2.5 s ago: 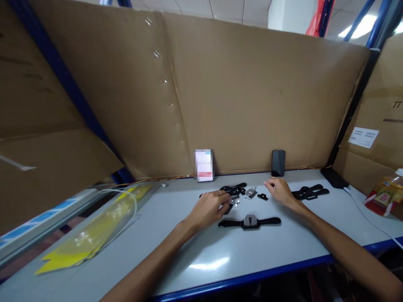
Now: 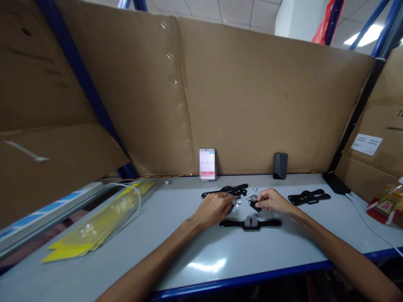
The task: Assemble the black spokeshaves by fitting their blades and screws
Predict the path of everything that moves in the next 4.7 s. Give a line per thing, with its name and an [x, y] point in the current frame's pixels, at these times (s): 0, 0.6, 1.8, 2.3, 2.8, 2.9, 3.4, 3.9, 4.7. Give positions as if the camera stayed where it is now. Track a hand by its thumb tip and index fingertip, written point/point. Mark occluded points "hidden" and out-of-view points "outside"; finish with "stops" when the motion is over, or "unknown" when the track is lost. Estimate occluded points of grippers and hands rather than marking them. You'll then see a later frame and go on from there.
black blade cap: [255, 206] [251, 220] stops
silver thumb screw: [255, 190] [255, 190] [255, 190] [256, 190] hidden hidden hidden [258, 204] [264, 201]
right hand: [255, 206]/[260, 206] [250, 217]/[254, 218] [265, 190]/[266, 195] [266, 194]/[254, 188] [267, 193]/[264, 197] [268, 194]/[265, 198] [269, 195]/[266, 198] [256, 205]/[258, 206] [266, 200]/[261, 202]

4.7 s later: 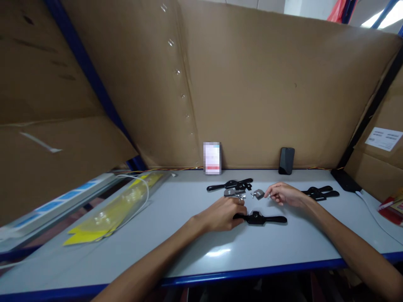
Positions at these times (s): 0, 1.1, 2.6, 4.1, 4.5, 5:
silver thumb screw: [269, 196] [255, 212] hidden hidden [256, 212] [256, 213]
right hand: [271, 195]/[266, 197] [254, 211]/[255, 213] [256, 208]/[257, 212] [258, 207]/[261, 215] [254, 207]/[254, 210] [255, 210]/[257, 212]

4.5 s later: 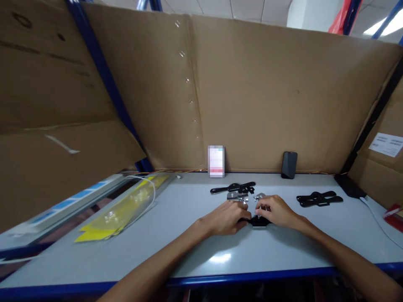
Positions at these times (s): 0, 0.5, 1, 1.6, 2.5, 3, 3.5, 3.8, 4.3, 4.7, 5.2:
left hand: [244, 222]/[248, 225] [243, 222]/[248, 226] [243, 222]/[247, 225] [243, 223]/[249, 224] [243, 223]/[246, 224] [243, 225]/[255, 217] [243, 225]/[251, 221] [244, 223]/[246, 224] [244, 224]/[254, 218] [244, 224]/[250, 221] [244, 224]/[250, 220]
right hand: [257, 211]/[257, 214] [257, 214]/[259, 216] [259, 206]/[260, 211] [259, 214]/[263, 222] [263, 209]/[263, 214] [274, 223]/[271, 222] [274, 222]/[269, 223] [274, 223]/[270, 222] [273, 224]/[272, 222] [270, 223]/[262, 217] [269, 217]/[263, 221]

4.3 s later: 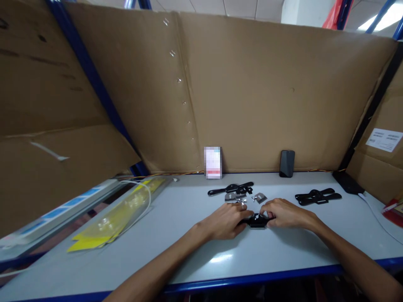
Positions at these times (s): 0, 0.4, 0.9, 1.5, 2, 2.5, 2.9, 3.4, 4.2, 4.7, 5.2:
black spokeshave body: [258, 221] [257, 222] [257, 222] [256, 223] [255, 222] [257, 221] [257, 220] [263, 215] [274, 199] [274, 195] [281, 192]
black blade cap: [258, 220] [257, 220] [257, 221] [257, 221] [257, 221] [257, 221] [257, 218] [263, 213] [274, 197] hidden hidden
silver thumb screw: [257, 216] [256, 216] [257, 216] [255, 216] [256, 216] [257, 215] [257, 216] [262, 210] [272, 196] hidden hidden
black spokeshave body: [232, 188] [232, 188] [232, 188] [232, 188] [232, 188] [232, 188] [232, 188] [232, 188] [231, 188] [229, 185] [256, 217]
left hand: [243, 225]/[252, 218] [243, 225]/[249, 222] [243, 225]/[249, 221] [243, 224]/[248, 223] [243, 224]/[248, 224] [243, 224]/[247, 223] [244, 225]/[246, 225] [251, 229]/[249, 223] [222, 192]/[228, 189] [220, 194]/[225, 187] [241, 216]/[247, 217]
right hand: [272, 224]/[271, 222] [268, 223]/[260, 217] [268, 217]/[261, 221] [256, 218]/[260, 219] [258, 216]/[257, 217] [266, 209]/[268, 213] [276, 220]/[268, 220] [280, 209]/[269, 210] [287, 194]/[279, 196] [273, 199]/[264, 197] [281, 192]/[274, 192]

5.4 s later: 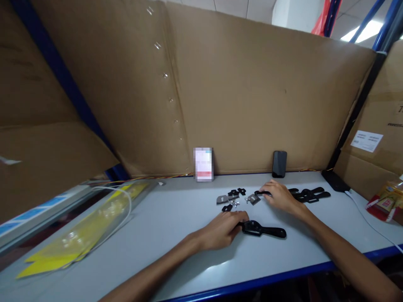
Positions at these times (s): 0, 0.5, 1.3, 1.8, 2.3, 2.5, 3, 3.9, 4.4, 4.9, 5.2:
slotted steel blade: [254, 199] [258, 200] [265, 206] [264, 206] [266, 205] [265, 204] [252, 218] stops
left hand: [237, 228]/[245, 230] [243, 229]/[251, 228] [243, 230]/[249, 231] [243, 231]/[248, 231] [237, 230]/[241, 228] [236, 229]/[239, 228] [231, 228]/[235, 229] [231, 228]/[233, 230] [232, 226]/[233, 228] [224, 206]/[220, 206] [225, 211]/[222, 210]
right hand: [265, 194]/[259, 194] [261, 204]/[254, 204] [266, 212]/[266, 204] [266, 212]/[266, 204] [267, 211]/[266, 205] [263, 205]/[267, 203] [250, 212]/[252, 214] [251, 218]/[249, 221] [249, 214]/[249, 219] [258, 198]/[256, 203] [257, 200]/[255, 205]

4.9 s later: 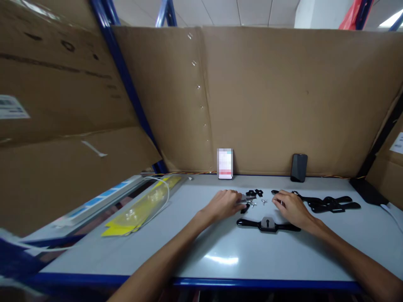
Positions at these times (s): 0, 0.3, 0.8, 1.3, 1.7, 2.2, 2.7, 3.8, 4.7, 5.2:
black blade cap: [245, 209] [245, 207] [262, 212] [266, 223] stops
silver thumb screw: hidden hidden hidden hidden hidden hidden [249, 197] [262, 205] [266, 218] [268, 220]
left hand: [242, 205]/[238, 205] [242, 210]/[240, 208] [258, 214]/[255, 219] [246, 200]/[247, 203] [244, 205]/[253, 201] [243, 203]/[245, 206] [251, 199]/[249, 203] [262, 208]/[261, 207] [252, 225]/[257, 229] [253, 225]/[257, 229]
right hand: [275, 201]/[273, 206] [273, 202]/[272, 207] [264, 211]/[263, 214] [269, 220]/[269, 224] [272, 205]/[272, 211] [271, 207]/[273, 213] [268, 206]/[267, 211] [264, 208]/[269, 208] [267, 218]/[266, 222] [268, 217]/[270, 220]

